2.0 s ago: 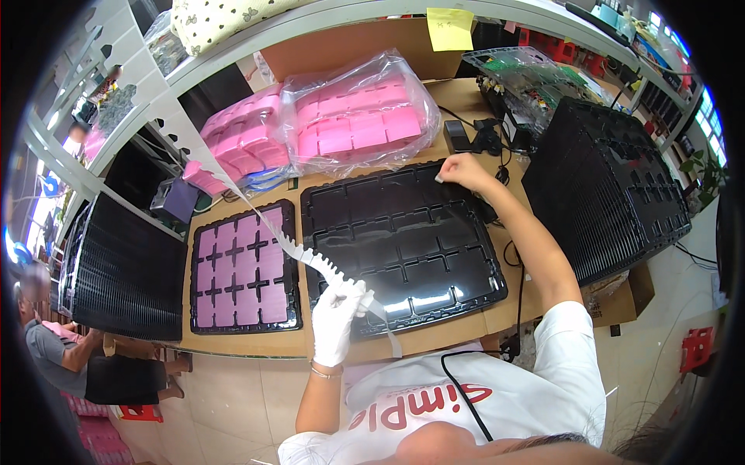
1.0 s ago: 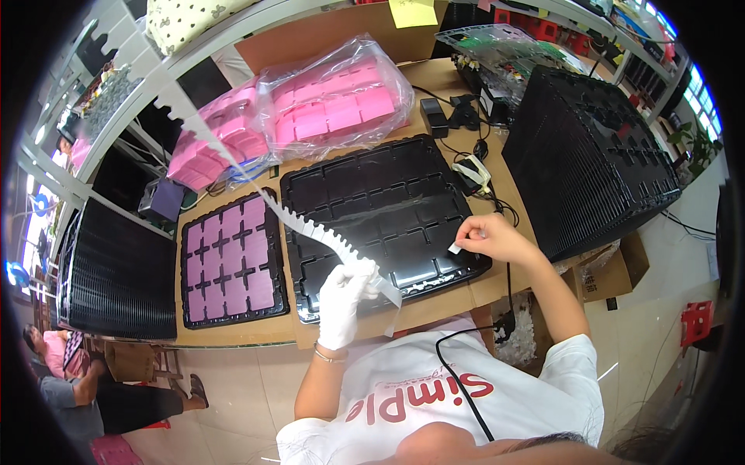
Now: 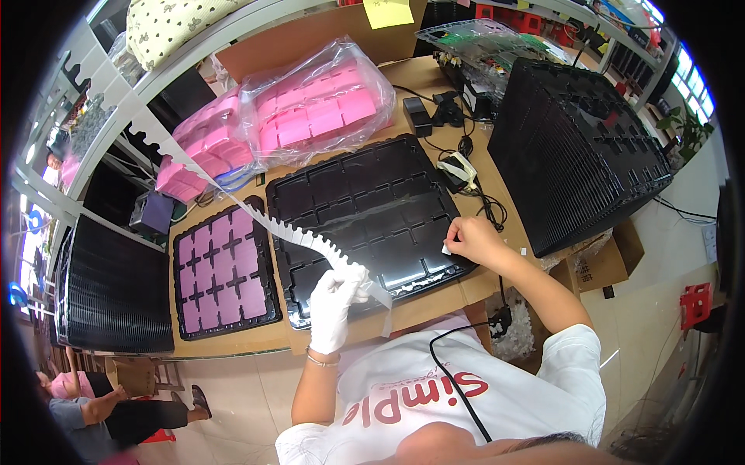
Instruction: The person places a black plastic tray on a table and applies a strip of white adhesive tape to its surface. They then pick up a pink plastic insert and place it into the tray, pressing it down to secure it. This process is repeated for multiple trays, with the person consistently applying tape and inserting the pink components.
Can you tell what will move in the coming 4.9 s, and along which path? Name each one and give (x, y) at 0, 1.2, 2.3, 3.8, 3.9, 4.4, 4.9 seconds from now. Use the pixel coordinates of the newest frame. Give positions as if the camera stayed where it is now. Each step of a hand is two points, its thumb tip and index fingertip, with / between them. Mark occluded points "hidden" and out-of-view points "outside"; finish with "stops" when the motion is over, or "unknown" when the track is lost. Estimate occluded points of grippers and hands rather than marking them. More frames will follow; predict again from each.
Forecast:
long white strip of adhesive tabs: (262, 219) (207, 200) stops
pink slotted insert sheet: (314, 107) (314, 107) (310, 108) (357, 218) (358, 219) stops
left hand: (357, 274)/(358, 275) (285, 200)/(280, 207) (318, 138)/(323, 140) (308, 280)/(279, 267) (314, 285)/(283, 270) (287, 263)/(270, 258) (306, 198)/(291, 188)
right hand: (448, 245)/(454, 243) (373, 149)/(376, 145) (319, 94)/(322, 92) (437, 229)/(443, 203) (439, 233)/(447, 207) (450, 198)/(456, 181) (400, 166)/(399, 150)

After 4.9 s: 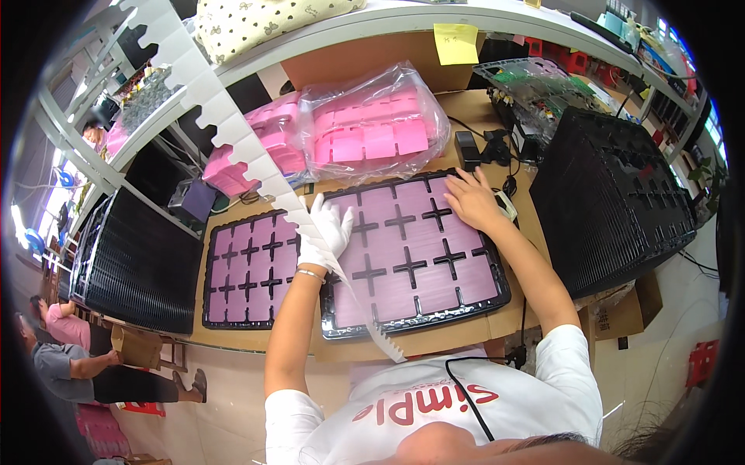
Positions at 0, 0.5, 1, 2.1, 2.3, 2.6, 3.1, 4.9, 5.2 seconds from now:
long white strip of adhesive tabs: (277, 188) (277, 188) (277, 188) (277, 188) (277, 188) (296, 256) (276, 254) (264, 228) (265, 231)
black plastic tray: (405, 250) (405, 250) (401, 247) (253, 269) stops
pink slotted insert sheet: (404, 244) (406, 246) (402, 239) (252, 268) stops
small white adhesive tab: hidden hidden hidden hidden hidden hidden (373, 322) (343, 211) (339, 206)
left hand: (352, 215)/(338, 203) (341, 323)/(344, 310) (324, 299)/(305, 282) (314, 303)/(306, 281) (314, 301)/(311, 285) (354, 321)/(358, 309) (345, 309)/(348, 301) (343, 296)/(347, 295) (338, 296)/(342, 293)
right hand: (446, 198)/(446, 181) (496, 299)/(485, 288) (500, 272)/(502, 244) (494, 283)/(487, 252) (465, 284)/(461, 264) (392, 336)/(382, 307) (379, 324)/(379, 319) (343, 206)/(346, 202) (340, 202)/(341, 201)

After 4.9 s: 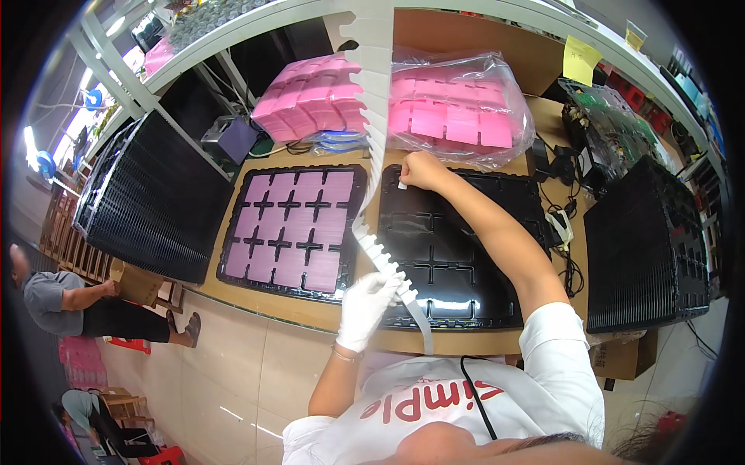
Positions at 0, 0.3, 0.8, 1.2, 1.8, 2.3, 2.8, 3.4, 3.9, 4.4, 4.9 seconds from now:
long white strip of adhesive tabs: (370, 195) (370, 199) (360, 219) (384, 207) (376, 204) (372, 206) (363, 226) (324, 238) (349, 232) (350, 231) (396, 215)
small white adhesive tab: hidden hidden (424, 296) (517, 190) (511, 192) (516, 188) hidden hidden hidden hidden hidden
small white adhesive tab: hidden hidden hidden hidden hidden hidden (413, 305) hidden hidden (428, 295) hidden
left hand: (398, 279)/(399, 278) (393, 279)/(395, 276) (410, 285)/(413, 279) (417, 280)/(418, 274) (416, 283)/(417, 281) (414, 283)/(415, 280) (402, 296)/(403, 293) (368, 300)/(364, 292) (372, 300)/(368, 293) (375, 304)/(372, 297) (452, 295)/(449, 292)
right hand: (403, 180)/(408, 177) (406, 176)/(406, 175) (430, 300)/(437, 299) (521, 189)/(523, 190) (513, 189)/(520, 187) (521, 185)/(520, 185) (418, 306)/(419, 301) (401, 298)/(400, 293) (402, 298)/(403, 289) (425, 287)/(423, 285) (468, 324)/(472, 320)

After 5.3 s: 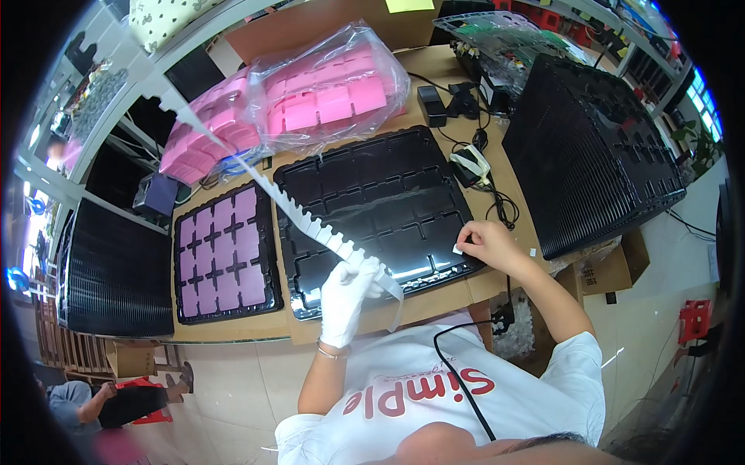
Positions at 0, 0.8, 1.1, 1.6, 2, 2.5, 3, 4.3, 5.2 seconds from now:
long white strip of adhesive tabs: (277, 195) (271, 202) (262, 213) (210, 177) stops
pink slotted insert sheet: (325, 95) (325, 95) (325, 95) (325, 95) (327, 92) (324, 99) (322, 91) (366, 212) (373, 214)
small white adhesive tab: (458, 249) (456, 249) (520, 286) hidden hidden hidden hidden hidden hidden
left hand: (372, 265)/(370, 264) (372, 268)/(369, 264) (366, 290)/(361, 280) (291, 258)/(283, 260) (343, 169)/(334, 175) (346, 148)/(345, 155) (292, 107)/(321, 111) (311, 278)/(286, 266) (300, 158)/(294, 163)
right hand: (459, 247)/(465, 244) (458, 250)/(463, 245) (525, 283)/(526, 279) (518, 259)/(521, 258) (376, 102)/(371, 93) (373, 103)/(374, 99) (354, 57)/(356, 55) (456, 241)/(458, 228) (414, 136)/(412, 124)

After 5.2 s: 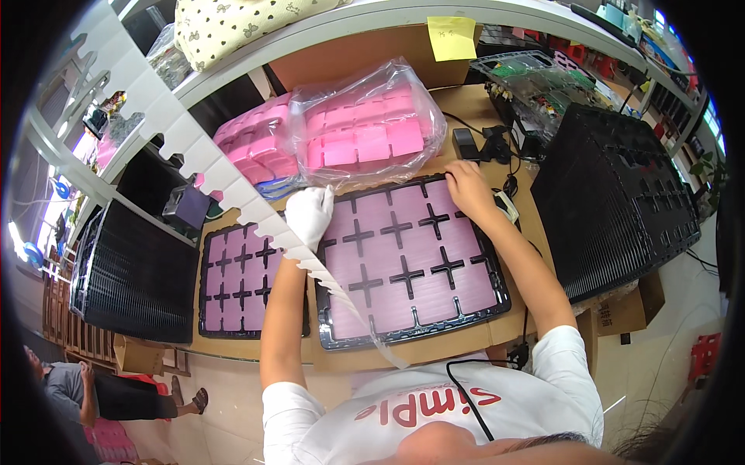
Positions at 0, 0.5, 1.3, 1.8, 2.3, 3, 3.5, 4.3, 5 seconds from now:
long white strip of adhesive tabs: (250, 203) (250, 203) (250, 203) (250, 203) (250, 203) (250, 203) (298, 272) (251, 243) (252, 240)
black plastic tray: (405, 258) (405, 258) (402, 253) (275, 243) (250, 277) stops
pink slotted insert sheet: (403, 252) (402, 249) (401, 245) (273, 241) (246, 276) stops
small white adhesive tab: hidden hidden hidden hidden hidden hidden (374, 334) (338, 216) (339, 215)
left hand: (336, 193)/(330, 196) (341, 223)/(329, 208) (323, 312)/(315, 310) (200, 301)/(192, 295) (209, 307)/(189, 307) (315, 311)/(315, 301) (358, 322)/(359, 315) (335, 298)/(336, 300) (337, 298)/(337, 299)
right hand: (448, 179)/(446, 166) (448, 196)/(450, 183) (493, 283)/(494, 256) (523, 280)/(521, 255) (504, 286)/(501, 259) (434, 307)/(428, 294) (383, 339)/(384, 333) (336, 213)/(339, 208) (340, 209)/(343, 205)

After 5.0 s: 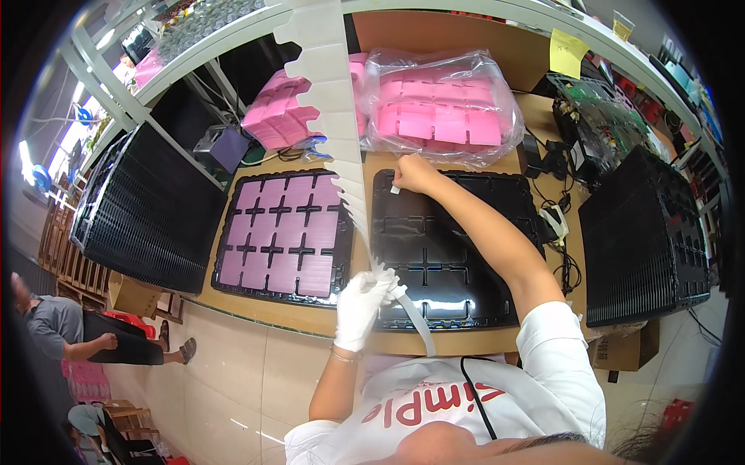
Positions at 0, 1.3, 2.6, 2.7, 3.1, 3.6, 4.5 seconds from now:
long white strip of adhesive tabs: (353, 192) (320, 246) (315, 249) (331, 248) (403, 223) (390, 198) (389, 194)
small white adhesive tab: hidden hidden hidden hidden (439, 307) (506, 190) hidden
left hand: (389, 275)/(387, 276) (365, 301)/(364, 306) (377, 300)/(375, 297) (389, 297)/(389, 295) (425, 280)/(426, 281) (417, 271)/(417, 275) (420, 273)/(420, 277)
right hand: (397, 183)/(400, 179) (393, 303)/(397, 297) (419, 284)/(413, 287) (415, 299)/(411, 298) (446, 309)/(450, 308) (507, 189)/(512, 187) (504, 192)/(508, 190)

